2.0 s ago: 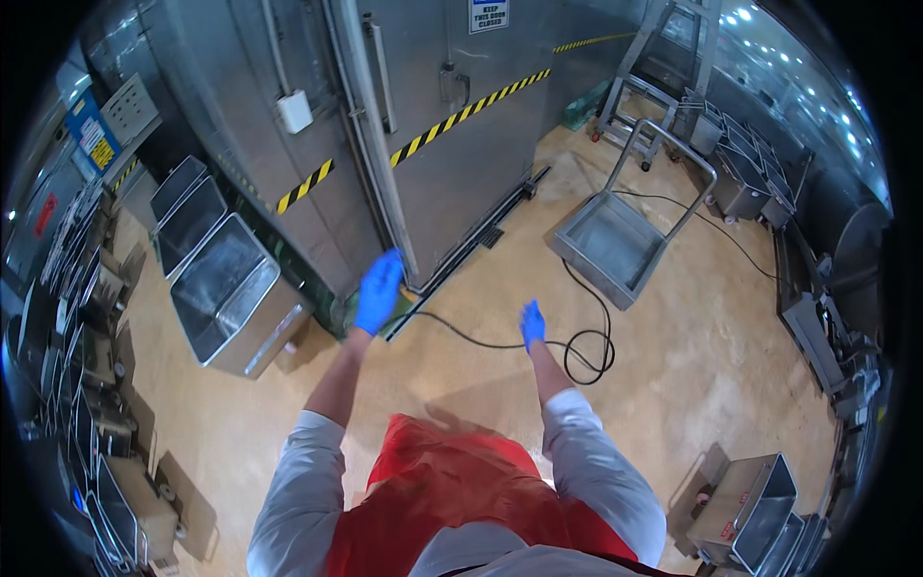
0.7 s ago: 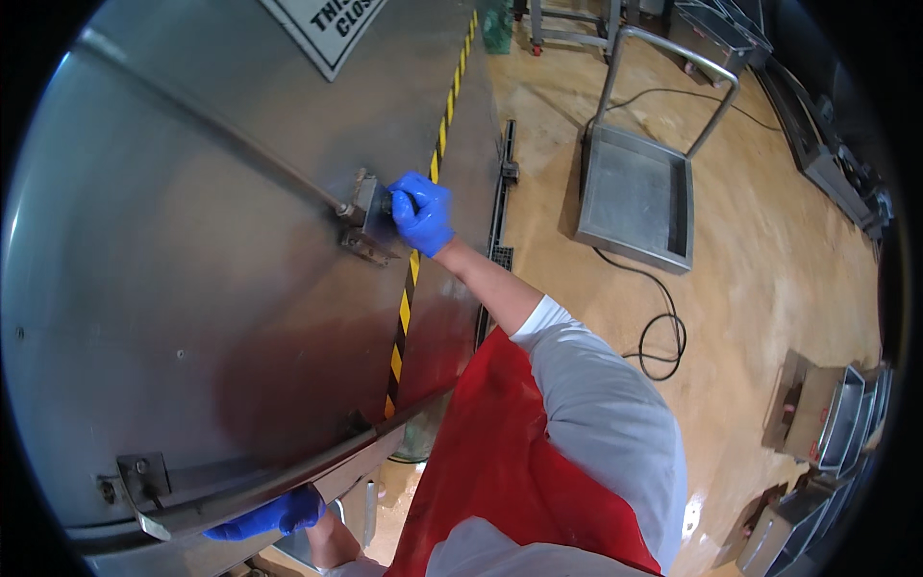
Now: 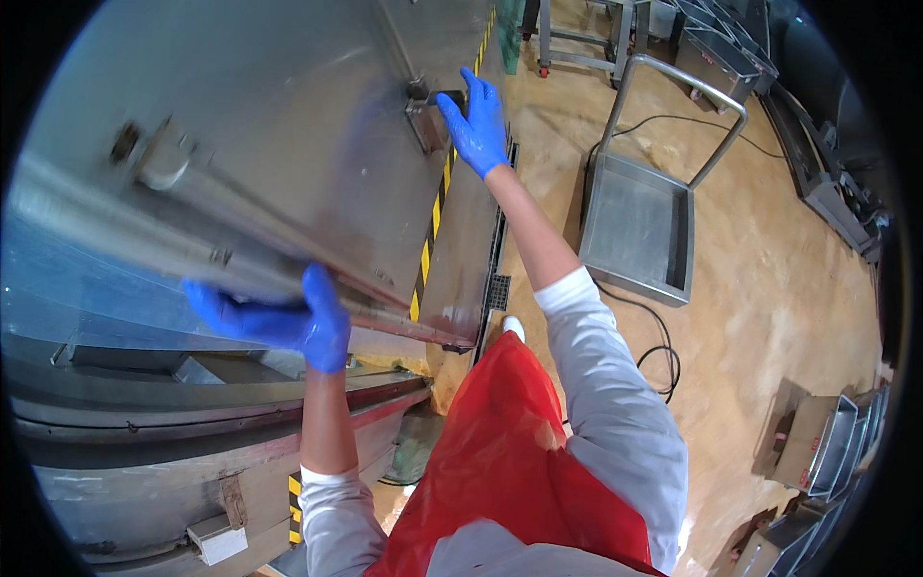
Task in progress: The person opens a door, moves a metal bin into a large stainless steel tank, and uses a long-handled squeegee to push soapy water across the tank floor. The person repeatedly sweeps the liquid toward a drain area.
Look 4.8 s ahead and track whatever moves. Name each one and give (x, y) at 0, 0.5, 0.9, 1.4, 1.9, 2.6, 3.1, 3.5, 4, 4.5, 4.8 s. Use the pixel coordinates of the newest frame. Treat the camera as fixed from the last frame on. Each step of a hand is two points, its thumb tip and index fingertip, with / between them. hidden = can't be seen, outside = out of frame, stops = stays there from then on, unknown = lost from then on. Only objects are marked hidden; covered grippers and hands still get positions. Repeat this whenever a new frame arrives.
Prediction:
large steel sliding door: (317, 180) (438, 116) (442, 28) outside outside (459, 64) stops
translucent blue strip curtain: (101, 296) (101, 296) (101, 296) (146, 183) (113, 253) (613, 418) stops
left hand: (314, 265)/(195, 277) (414, 35)/(356, 11) outside (187, 162)/(167, 167) (145, 199)/(130, 205) (400, 312)/(398, 315) (533, 320)/(527, 319) (608, 401)/(598, 395) (716, 438)/(710, 431) (752, 478)/(753, 476) (764, 481)/(761, 477)
right hand: (446, 98)/(462, 77) (437, 42)/(422, 65) (465, 6)/(456, 16) outside outside (551, 477)/(544, 482) (533, 515)/(520, 512) (616, 553)/(611, 546) (656, 568)/(642, 565) (705, 559)/(692, 554) (741, 568)/(730, 565)

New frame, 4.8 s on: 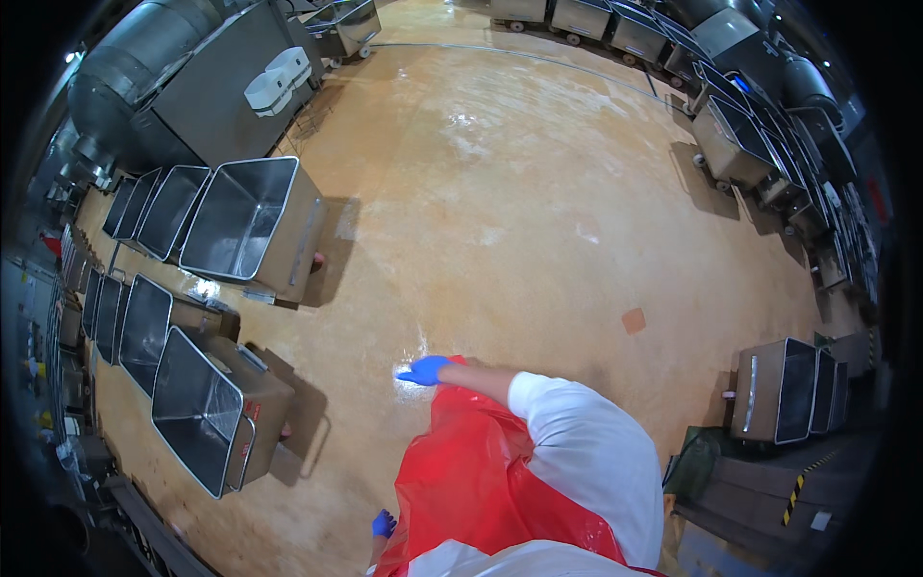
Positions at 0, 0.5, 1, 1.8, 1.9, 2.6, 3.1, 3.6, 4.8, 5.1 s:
wheeled stainless steel bin: (216, 411) (216, 411) (216, 411) (213, 412) (212, 415) (213, 458) (309, 506) (418, 532) (499, 522) (512, 503)
left hand: (379, 507)/(385, 509) (346, 479)/(352, 486) (379, 497)/(386, 492) (474, 337)/(477, 323) (474, 334)/(476, 321) (478, 333)/(477, 325) (594, 426)/(588, 424) (660, 457)/(656, 451) (633, 511)/(638, 509) (644, 466)/(653, 455)
right hand: (399, 378)/(415, 376) (319, 363)/(338, 368) (259, 422)/(257, 411) (247, 418)/(243, 409) (250, 427)/(246, 417) (263, 451)/(253, 438) (398, 472)/(390, 470) (541, 480)/(533, 485) (486, 407)/(492, 411) (479, 403)/(486, 400)

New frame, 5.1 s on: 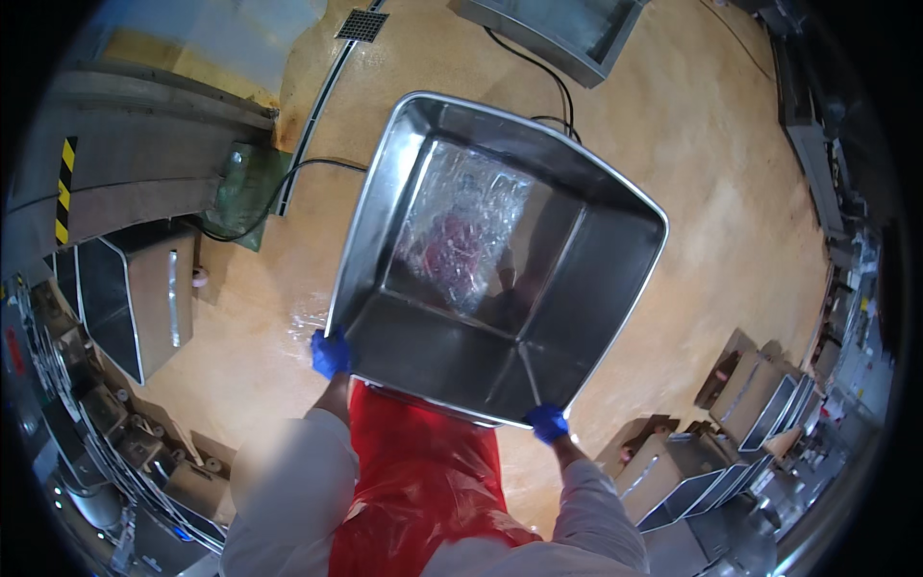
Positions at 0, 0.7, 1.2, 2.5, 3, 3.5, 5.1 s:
wheeled stainless steel bin: (487, 257) (442, 204) (408, 132) outside outside outside outside
left hand: (338, 325)/(326, 334) (341, 328)/(334, 342) (360, 288)/(363, 303) (307, 74)/(297, 77) (243, 57)/(235, 68) unknown
right hand: (534, 420)/(527, 420) (568, 344)/(560, 342) (562, 204)/(588, 194) outside outside outside outside

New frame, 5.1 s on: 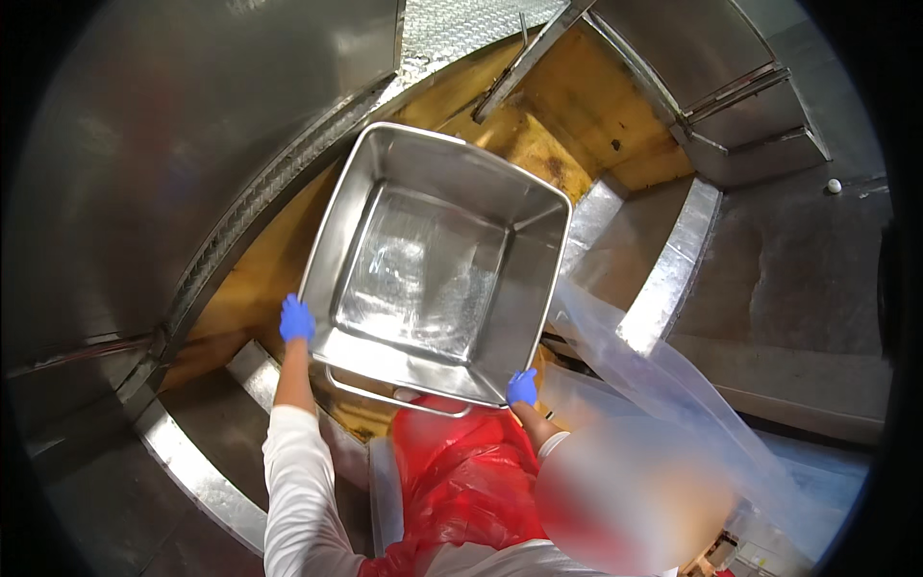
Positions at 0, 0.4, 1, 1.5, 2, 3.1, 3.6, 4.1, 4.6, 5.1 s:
wheeled stainless steel bin: (433, 267) (463, 204) (551, 158) (520, 108) (555, 97) (534, 121) (538, 122) (577, 68) (588, 80) (588, 80)
hinged steel gate panel: (534, 55) (534, 55) outside (666, 64) (684, 60) (674, 42) (674, 42) (674, 42) (654, 24) (677, 66)
left hand: (305, 309)/(293, 300) (364, 268)/(339, 261) (525, 62)/(509, 51) (649, 156)/(649, 143) (691, 151)/(699, 152) (522, 116)/(527, 115) (516, 114)/(517, 115) (539, 42)/(542, 34) unknown
right hand: (518, 370)/(528, 372) (501, 324)/(511, 328) (569, 249)/(581, 252) (553, 230)/(563, 228) (582, 153)/(585, 152) (592, 228)/(582, 238) (594, 209)/(589, 216) (681, 47)/(683, 45) (727, 26)/(741, 36) (728, 28)/(738, 36)

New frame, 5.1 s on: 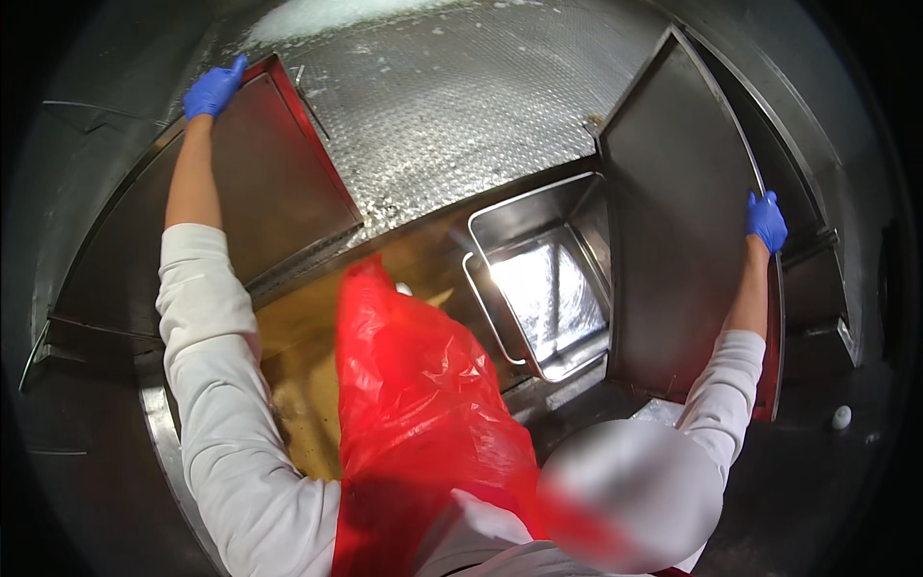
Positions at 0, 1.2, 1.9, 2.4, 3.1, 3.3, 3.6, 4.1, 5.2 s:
hinged steel gate panel: (685, 238) (681, 196) stops
long-handled metal squeegee: (108, 110) (108, 110) (108, 110) (108, 110) (108, 110) (108, 110) (108, 110) (138, 42) outside
left hand: (245, 60)/(231, 80) (241, 91)/(230, 98) (283, 58)/(283, 74) (178, 87)/(181, 96) (95, 105)/(97, 108) (76, 108)/(75, 112) (75, 108)/(75, 111) (135, 20)/(138, 20) outside
right hand: (753, 193)/(767, 205) (678, 260)/(683, 273) outside outside (218, 4)/(223, 12) outside/(252, 2) (220, 24)/(215, 33) (166, 85)/(160, 100) outside

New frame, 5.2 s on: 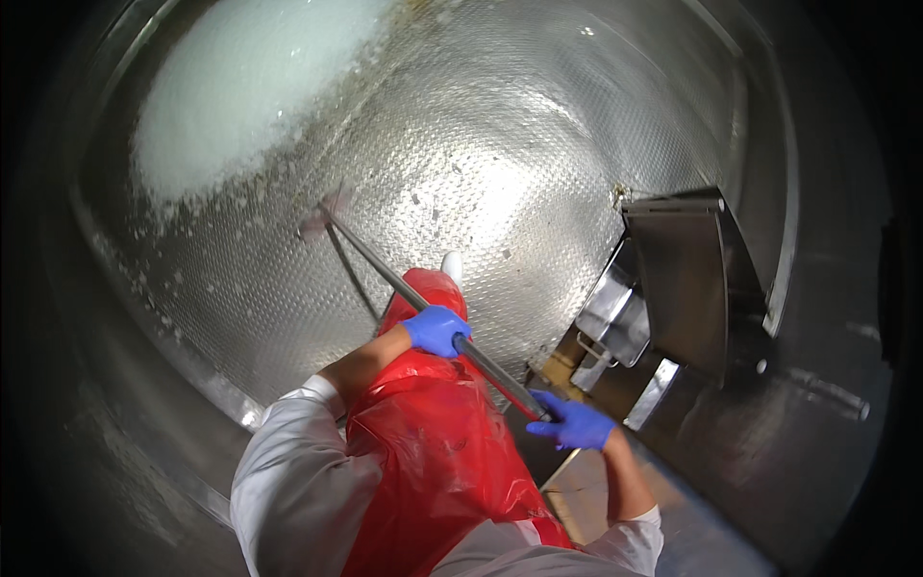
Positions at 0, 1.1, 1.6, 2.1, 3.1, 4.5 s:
long-handled metal squeegee: (425, 310) (493, 222) (395, 8) (382, 50) (536, 157) (591, 287)
left hand: (458, 347)/(462, 337) (576, 224)/(576, 231) outside (439, 291)/(429, 295) (545, 124)/(534, 135) (629, 273)/(628, 273)
right hand: (530, 432)/(539, 402) (658, 354)/(661, 348) (505, 91)/(516, 93) (443, 74)/(447, 75) (657, 209)/(660, 203) (709, 409)/(709, 406)

